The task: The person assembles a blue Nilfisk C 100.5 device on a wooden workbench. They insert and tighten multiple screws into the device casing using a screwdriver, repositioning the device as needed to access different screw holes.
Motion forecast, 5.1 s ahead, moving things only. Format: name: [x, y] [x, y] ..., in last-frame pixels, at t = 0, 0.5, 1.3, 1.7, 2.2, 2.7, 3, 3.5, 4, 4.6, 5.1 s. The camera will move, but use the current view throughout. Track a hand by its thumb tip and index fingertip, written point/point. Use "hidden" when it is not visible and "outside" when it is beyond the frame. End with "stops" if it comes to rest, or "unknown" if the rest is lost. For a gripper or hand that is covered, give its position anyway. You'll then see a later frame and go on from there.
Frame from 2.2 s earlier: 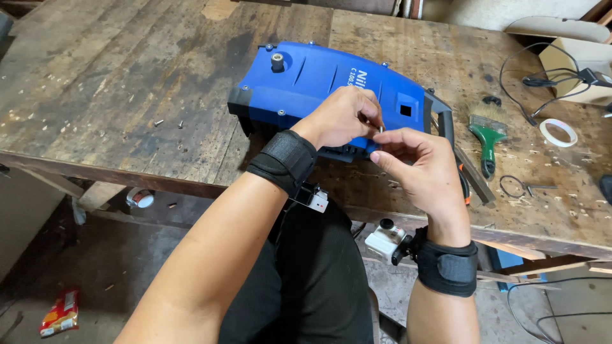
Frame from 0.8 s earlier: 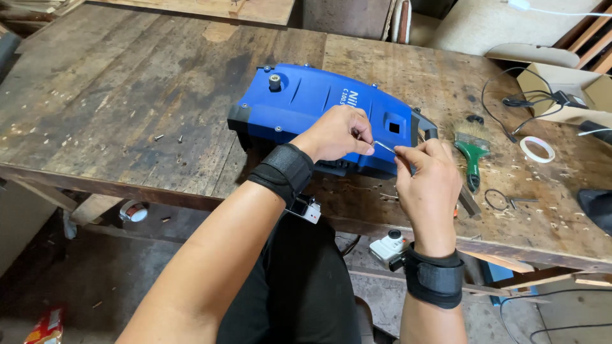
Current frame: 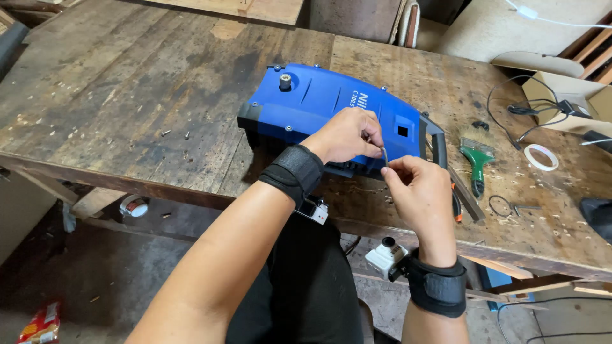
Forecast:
silver L-shaped hex key: [385, 158] [399, 140] [390, 132] [389, 131] [391, 130] [386, 138] [382, 142] [386, 142] [383, 148] [383, 143] [381, 142]
right hand: [386, 169]/[392, 167] [394, 145]/[395, 146] [383, 138]/[387, 139] [382, 139]/[386, 141] [382, 140]/[387, 142] [397, 125]/[400, 121] [390, 126]/[399, 130] [404, 147]/[388, 131] [384, 134]/[388, 137] [392, 133]/[400, 139] [393, 139]/[385, 130]

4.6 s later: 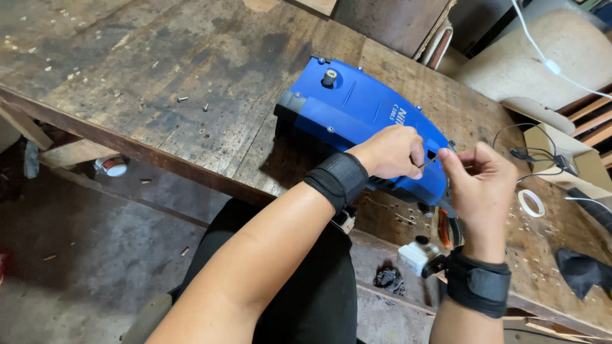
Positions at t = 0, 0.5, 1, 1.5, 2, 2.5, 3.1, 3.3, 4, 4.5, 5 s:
right hand: [444, 155]/[450, 163] [450, 163]/[440, 151] [433, 136]/[437, 150] [443, 158]/[440, 144] [435, 153]/[439, 163] [441, 166]/[437, 155] [444, 149]/[438, 146] [441, 159]/[440, 152] [439, 170]/[433, 153] [429, 138]/[434, 149] [440, 165]/[437, 149]

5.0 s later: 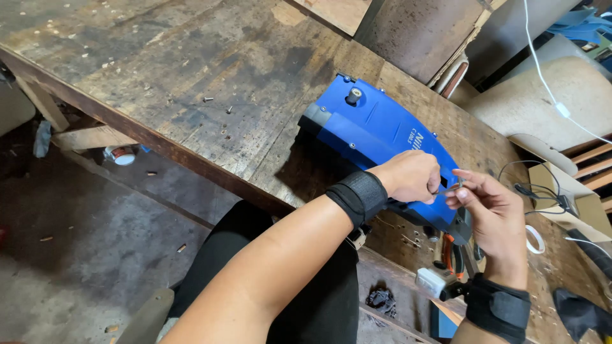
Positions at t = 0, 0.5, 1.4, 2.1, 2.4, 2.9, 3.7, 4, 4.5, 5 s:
silver L-shaped hex key: [450, 187] [447, 184] [447, 190] [444, 187] [441, 190] [448, 190] [443, 191] [445, 190] [437, 192] [439, 192]
right hand: [458, 191]/[456, 175] [457, 182]/[457, 178] [462, 181]/[453, 171] [460, 180]/[464, 188] [455, 180]/[460, 198] [457, 194]/[452, 182] [458, 172]/[455, 178] [456, 187]/[456, 178] [449, 181]/[458, 200] [447, 190]/[449, 189]

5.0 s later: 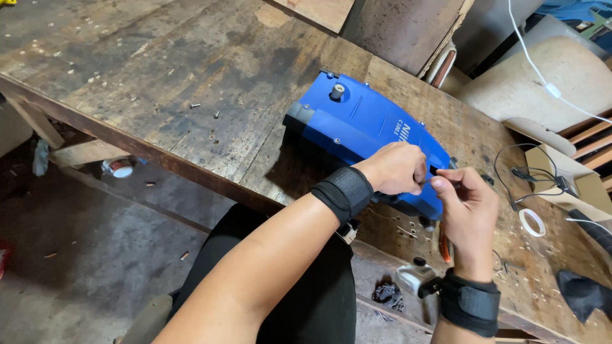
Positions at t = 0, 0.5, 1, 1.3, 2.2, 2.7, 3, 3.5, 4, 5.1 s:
silver L-shaped hex key: [427, 181] [430, 174] [430, 178] [430, 177] [430, 175] [426, 172] [427, 178] [427, 181] [426, 180] [487, 203]
right hand: [435, 179]/[438, 177] [440, 157]/[438, 163] [438, 173]/[445, 172] [433, 167]/[443, 187] [433, 184]/[435, 172] [429, 176]/[437, 174] [435, 180]/[436, 175] [433, 181]/[433, 177] [428, 168]/[432, 175] [501, 200]/[490, 204]

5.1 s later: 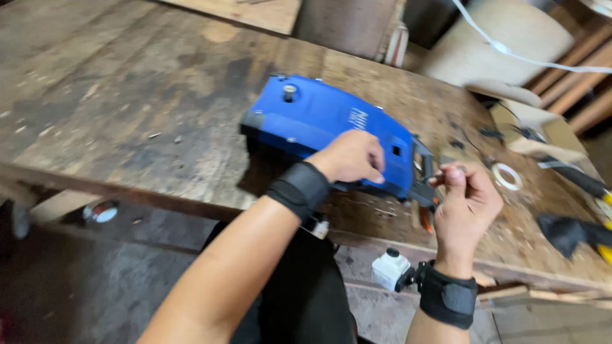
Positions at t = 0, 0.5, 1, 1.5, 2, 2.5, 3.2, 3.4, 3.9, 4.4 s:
blue Nilfisk pressure washer: [333, 131] [329, 126] [327, 127] [350, 145] [357, 158] stops
silver L-shaped hex key: [442, 173] [561, 248] [553, 252] [548, 254] [542, 250] [492, 238] [441, 226] [445, 221] [454, 213] [450, 219]
left hand: [379, 182]/[379, 170] [393, 193]/[416, 166] [392, 174]/[404, 155] [386, 205]/[384, 194] [354, 210]/[349, 196] [314, 155]/[316, 148] [156, 125]/[155, 127] [155, 125]/[152, 125] [395, 185]/[400, 182] [411, 212]/[411, 211]
right hand: [454, 167]/[445, 173] [583, 246]/[562, 248] [573, 251]/[553, 253] [565, 247]/[550, 253] [556, 245]/[542, 249] [468, 231]/[460, 239] [449, 228]/[444, 235] [449, 218]/[446, 223] [454, 218]/[453, 209] [459, 224]/[455, 212]

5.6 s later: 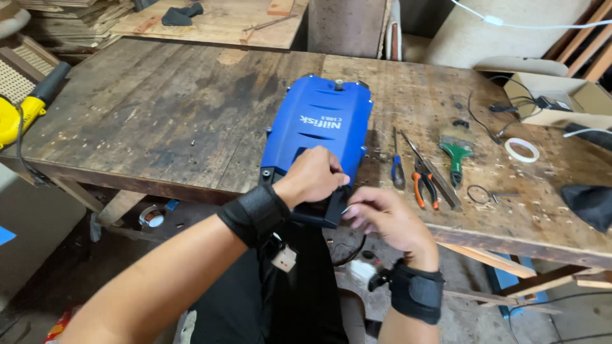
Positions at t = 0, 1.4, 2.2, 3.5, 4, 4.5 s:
silver L-shaped hex key: [346, 209] [351, 180] [353, 176] [369, 179] stops
left hand: [347, 179]/[339, 177] [344, 195]/[346, 183] [345, 189]/[353, 176] [354, 182]/[358, 177] stops
right hand: [352, 211]/[350, 215] [361, 181]/[356, 173] [360, 180]/[355, 171] [385, 184]/[382, 177] stops

